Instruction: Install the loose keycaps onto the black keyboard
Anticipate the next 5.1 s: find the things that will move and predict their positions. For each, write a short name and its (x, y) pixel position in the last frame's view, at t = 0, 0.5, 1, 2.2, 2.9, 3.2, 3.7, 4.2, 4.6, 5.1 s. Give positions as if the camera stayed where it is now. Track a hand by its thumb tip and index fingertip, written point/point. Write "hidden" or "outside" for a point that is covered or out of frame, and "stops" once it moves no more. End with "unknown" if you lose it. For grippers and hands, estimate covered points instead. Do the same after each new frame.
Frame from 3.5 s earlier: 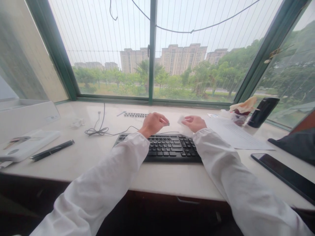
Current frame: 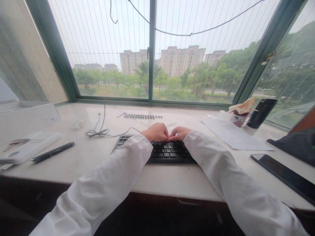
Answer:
left hand: (169, 141)/(168, 140) (169, 141)/(167, 139) (169, 140)/(167, 139) (168, 140)/(165, 136) (167, 140)/(165, 138) (168, 141)/(166, 138) (157, 133)/(160, 130) (148, 126)/(149, 124) (153, 119)/(152, 117) (155, 119)/(154, 117)
right hand: (169, 141)/(169, 140) (168, 142)/(169, 140) (169, 140)/(170, 140) (169, 141)/(169, 139) (169, 142)/(171, 140) (170, 141)/(170, 140) (176, 126)/(178, 126) (171, 132)/(177, 136) (173, 126)/(176, 129) (174, 123)/(176, 127)

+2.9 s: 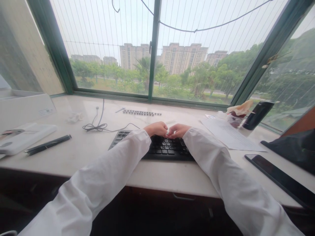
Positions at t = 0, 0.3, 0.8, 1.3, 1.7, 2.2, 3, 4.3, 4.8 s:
left hand: (166, 137)/(164, 135) (166, 138)/(165, 135) (156, 130)/(159, 127) (147, 123)/(148, 121) (153, 116)/(151, 114) (154, 116)/(153, 114) (171, 123)/(170, 121) (167, 123)/(167, 118) (170, 124)/(171, 119)
right hand: (168, 140)/(169, 138) (169, 139)/(169, 138) (175, 124)/(177, 124) (170, 130)/(176, 134) (172, 124)/(175, 127) (173, 121)/(175, 125) (173, 122)/(173, 125) (166, 123)/(166, 124) (168, 124)/(169, 124)

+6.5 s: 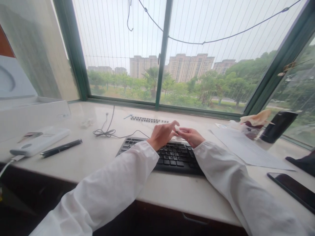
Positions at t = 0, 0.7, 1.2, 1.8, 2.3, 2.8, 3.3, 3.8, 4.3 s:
white cleaning wipe: (177, 132) (177, 132) (179, 132) (179, 132) (180, 133) (182, 132) (188, 131) (185, 130) (182, 130)
small black keycap: hidden hidden hidden hidden hidden (175, 128) (178, 131) (176, 130) (175, 140)
left hand: (177, 134)/(179, 126) (180, 132)/(178, 129) (179, 130)/(177, 129) (181, 132)/(180, 126) (181, 131)/(178, 125) (176, 129)/(176, 126) (179, 133)/(179, 131) (178, 136)/(178, 129) (176, 140)/(173, 139)
right hand: (176, 132)/(176, 130) (178, 128)/(176, 128) (177, 128)/(176, 127) (178, 128)/(177, 129) (179, 129)/(179, 126) (180, 126)/(182, 125) (192, 128)/(190, 125) (176, 133)/(176, 130) (174, 140)/(174, 141)

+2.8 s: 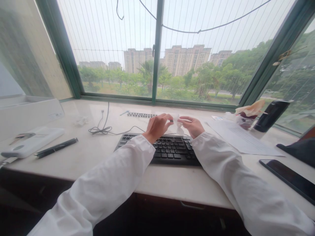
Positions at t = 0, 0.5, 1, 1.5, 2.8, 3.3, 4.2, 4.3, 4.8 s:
white cleaning wipe: (178, 125) (185, 124) (181, 124) (178, 124) stops
small black keycap: (172, 122) (175, 125) (172, 124) (171, 134) (167, 138) (169, 140) hidden hidden hidden
left hand: (173, 123)/(172, 120) (175, 127)/(175, 124) (175, 129)/(174, 123) (172, 134)/(170, 133) (169, 139)/(166, 139) stops
right hand: (177, 120)/(179, 118) (189, 121)/(186, 118) (173, 127)/(173, 124) (171, 134)/(171, 134) (168, 138)/(169, 138) (168, 138)/(170, 139) (169, 140)/(169, 139) stops

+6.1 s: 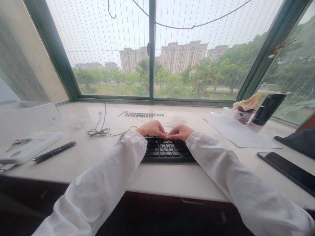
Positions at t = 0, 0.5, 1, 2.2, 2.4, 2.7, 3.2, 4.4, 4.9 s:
white cleaning wipe: (176, 121) (176, 121) (176, 121) (176, 121) (176, 121) (176, 121) (176, 121) (171, 123) (171, 130)
left hand: (168, 139)/(165, 137) (168, 139)/(165, 137) (167, 139)/(166, 138) (139, 119)/(142, 118) (141, 120)/(143, 121) (143, 119)/(143, 120) (151, 116)/(152, 113) (168, 126)/(168, 124) (168, 127)/(168, 126)
right hand: (166, 138)/(167, 137) (166, 139)/(167, 137) (166, 140)/(167, 139) (184, 123)/(182, 121) (182, 124)/(178, 117) (180, 126)/(180, 129) (181, 126)/(178, 127) (172, 120)/(171, 121) (167, 125)/(168, 125)

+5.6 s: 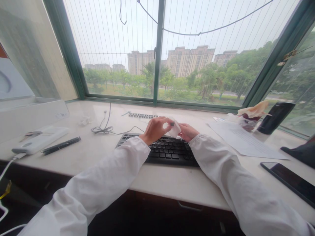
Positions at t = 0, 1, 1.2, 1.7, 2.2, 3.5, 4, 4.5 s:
right hand: (173, 120)/(168, 125) (174, 121)/(169, 124) (173, 121)/(169, 127) (175, 120)/(172, 122) (174, 122)/(172, 122) (187, 117)/(191, 114) (172, 124)/(171, 122) (173, 125)/(172, 122)

